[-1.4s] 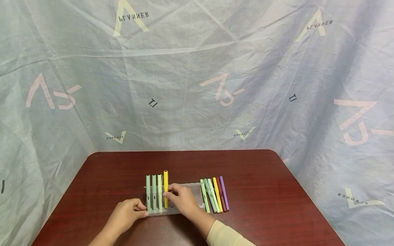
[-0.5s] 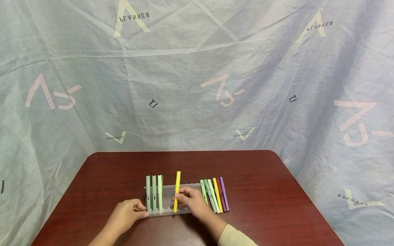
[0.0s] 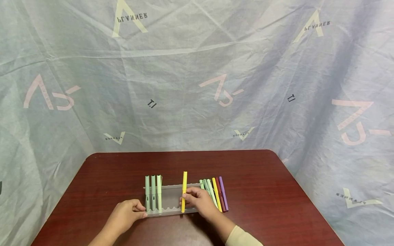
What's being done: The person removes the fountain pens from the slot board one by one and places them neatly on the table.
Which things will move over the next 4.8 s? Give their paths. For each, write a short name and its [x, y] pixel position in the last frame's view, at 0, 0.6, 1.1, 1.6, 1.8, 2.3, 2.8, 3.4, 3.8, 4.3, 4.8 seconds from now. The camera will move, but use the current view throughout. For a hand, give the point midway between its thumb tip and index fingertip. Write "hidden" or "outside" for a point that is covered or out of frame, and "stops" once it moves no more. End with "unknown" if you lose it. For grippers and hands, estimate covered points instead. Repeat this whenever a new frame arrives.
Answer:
yellow fountain pen: [184, 192] [194, 191] [203, 190] [222, 186] [228, 184] [231, 192] stops
right hand: [184, 195] [194, 194] [204, 193] [222, 189] [228, 187] [232, 193] [231, 194] [231, 194] [231, 186] [202, 188] [174, 196]

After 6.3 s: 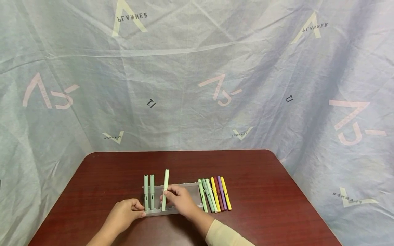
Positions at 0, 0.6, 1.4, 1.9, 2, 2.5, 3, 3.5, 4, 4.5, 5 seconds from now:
pale whitish-green fountain pen: [165, 190] [175, 191] [191, 191] [198, 191] [199, 191] [215, 184] [231, 183] [231, 191] stops
right hand: [165, 193] [174, 194] [190, 194] [198, 193] [199, 193] [215, 186] [231, 183] [232, 192] [232, 193] [225, 180] [188, 193]

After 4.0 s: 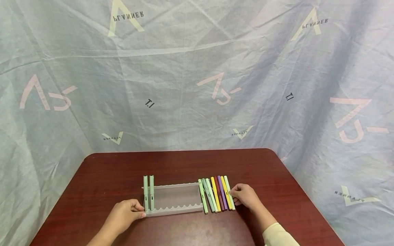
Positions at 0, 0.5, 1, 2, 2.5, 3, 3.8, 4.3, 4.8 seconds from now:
sage green fountain pen: [152, 193] [152, 193] [152, 193] [152, 192] [154, 192] [165, 193] [182, 191] [193, 190] [209, 187]
right hand: [233, 193] [225, 180] [188, 193] [151, 199] [154, 195] [164, 195] [182, 193] [193, 192] [210, 188]

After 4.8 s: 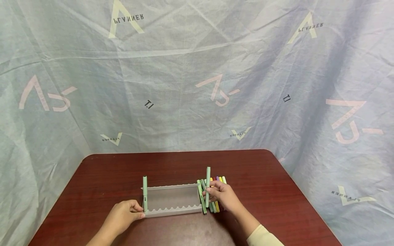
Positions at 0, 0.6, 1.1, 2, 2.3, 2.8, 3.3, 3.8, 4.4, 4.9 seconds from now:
sage green fountain pen: [207, 187] [233, 185] [233, 192] stops
sage green fountain pen: [145, 194] [145, 194] [145, 194] [145, 194] [145, 194] [145, 194] [145, 193] [144, 192] [156, 196] [166, 195]
right hand: [209, 189] [234, 184] [234, 192] [227, 180] [200, 189] [163, 196] [146, 199] [144, 196] [156, 197] [165, 197]

